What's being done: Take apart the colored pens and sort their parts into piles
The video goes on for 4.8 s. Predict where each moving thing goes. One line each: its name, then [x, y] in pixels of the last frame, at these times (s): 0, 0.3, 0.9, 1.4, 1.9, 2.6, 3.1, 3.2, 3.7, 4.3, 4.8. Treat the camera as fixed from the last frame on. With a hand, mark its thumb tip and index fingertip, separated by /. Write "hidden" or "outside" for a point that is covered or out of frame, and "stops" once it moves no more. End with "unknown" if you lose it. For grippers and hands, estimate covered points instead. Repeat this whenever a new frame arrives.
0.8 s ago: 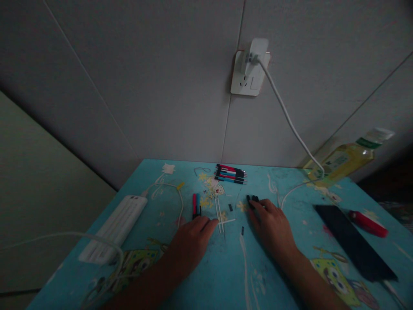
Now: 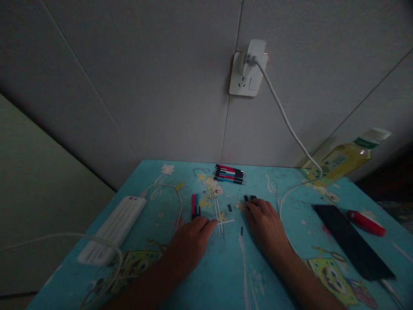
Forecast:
right hand: [249, 211]/[246, 203] [249, 212]/[245, 205] [247, 212]/[243, 207] [245, 215]/[246, 203] [244, 217]/[244, 203] [250, 215]/[248, 204] [253, 214]/[248, 205] [253, 215]/[246, 206] [253, 213]/[246, 206] [252, 210]/[249, 204] [245, 228]/[245, 228]

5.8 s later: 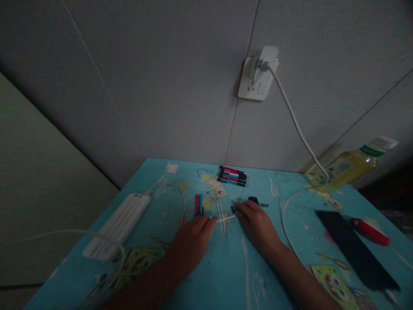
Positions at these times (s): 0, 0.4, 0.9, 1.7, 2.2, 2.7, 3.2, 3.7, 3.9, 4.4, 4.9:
blue pen barrel: hidden hidden hidden hidden hidden hidden hidden [224, 229] [223, 225] [220, 227] [217, 223]
white ink refill: [226, 219] [229, 218] [250, 213] [225, 216] stops
left hand: [206, 228]/[216, 221] [212, 229]/[220, 225] [223, 242]/[227, 223] [218, 237]/[223, 232] [217, 235]/[223, 233] [216, 234]/[223, 234] [217, 236]/[229, 226] [220, 234]/[225, 223] [218, 229]/[221, 215] [219, 231]/[218, 219] [215, 227]/[215, 219]
right hand: [239, 212]/[234, 206] [235, 239]/[223, 225] [252, 218]/[244, 209] [235, 229]/[227, 222] [230, 235]/[223, 230] [229, 232]/[223, 226] [229, 242]/[225, 235] [235, 231]/[233, 231] [237, 228]/[235, 227] [230, 236]/[226, 231] [241, 222]/[236, 218]

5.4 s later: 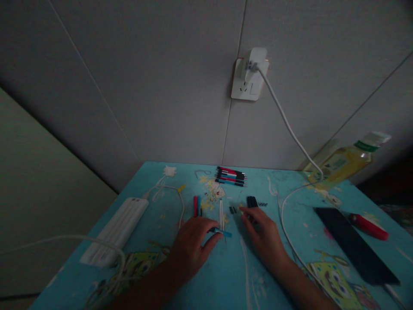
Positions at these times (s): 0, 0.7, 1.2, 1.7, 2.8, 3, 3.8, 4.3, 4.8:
blue pen barrel: [221, 232] [219, 238] [217, 236] [213, 232] [217, 221] [212, 206] [203, 209] stops
left hand: [217, 235]/[217, 228] [223, 242]/[218, 240] [221, 239]/[218, 237] [219, 235]/[215, 230] [215, 229]/[218, 217] [199, 210]/[204, 201] [199, 220]/[207, 209] stops
right hand: [245, 218]/[240, 211] [239, 198]/[235, 195] [240, 201]/[236, 197] [219, 239]/[214, 233] [226, 226]/[219, 220] [224, 216]/[218, 212] [208, 225]/[206, 223] [246, 189]/[243, 188] [244, 186]/[242, 185]

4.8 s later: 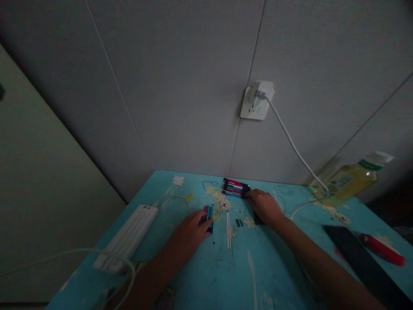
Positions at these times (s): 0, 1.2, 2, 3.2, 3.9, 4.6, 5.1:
blue click pen: [236, 195] [232, 239] [231, 250] [236, 252] [232, 249] [233, 249] [229, 248]
black rubber pen grip: hidden [242, 243] [239, 250] [241, 253] [238, 249] [239, 248] [237, 246]
left hand: [208, 232]/[213, 221] [223, 245]/[229, 237] [222, 252]/[220, 259] [226, 257]/[227, 255] [222, 254]/[225, 250] stops
right hand: [250, 199]/[248, 197] [252, 242]/[246, 247] [250, 248]/[251, 263] [253, 252]/[257, 272] [251, 252]/[245, 251] [250, 248]/[244, 251] [254, 248]/[248, 248]

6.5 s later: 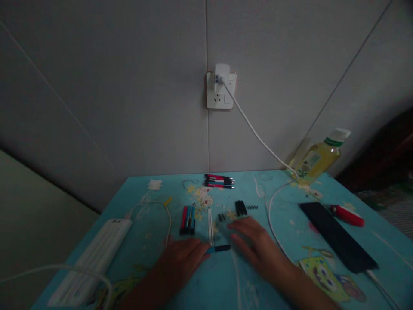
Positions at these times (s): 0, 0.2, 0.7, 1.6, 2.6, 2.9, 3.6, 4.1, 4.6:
blue click pen: [211, 250] [211, 254] [214, 254] [212, 252] [203, 250] [200, 249] hidden hidden hidden
white ink refill: hidden hidden hidden hidden hidden [223, 238] [218, 222] stops
black rubber pen grip: [222, 248] [220, 252] [222, 252] [223, 249] [230, 245] [236, 231] [252, 212] [240, 209] hidden
left hand: [207, 255]/[207, 249] [207, 258]/[207, 255] [209, 261]/[206, 266] [209, 259]/[208, 256] [205, 258]/[220, 243] [200, 254]/[218, 238] [192, 244]/[209, 226] stops
right hand: [236, 236]/[228, 228] [225, 249]/[224, 260] [221, 255]/[223, 259] [221, 260]/[217, 247] [224, 252]/[221, 249] [232, 235]/[231, 230] [248, 215]/[245, 213] [233, 211]/[235, 201] [234, 212]/[234, 207]

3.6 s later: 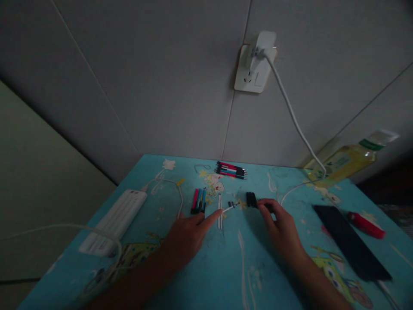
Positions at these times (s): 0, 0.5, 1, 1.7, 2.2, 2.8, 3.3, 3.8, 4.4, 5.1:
black rubber pen grip: [248, 200] [248, 197] [243, 196] stops
black rubber pen grip: [265, 205] [252, 200] hidden hidden hidden hidden hidden hidden hidden hidden
right hand: [261, 207]/[257, 205] [244, 201]/[247, 192] [245, 202]/[245, 198] [245, 205]/[244, 201] [247, 204]/[245, 202] [245, 204]/[243, 199] [247, 204]/[245, 200] [244, 204]/[244, 197] [246, 205]/[244, 198] [243, 203]/[243, 192]

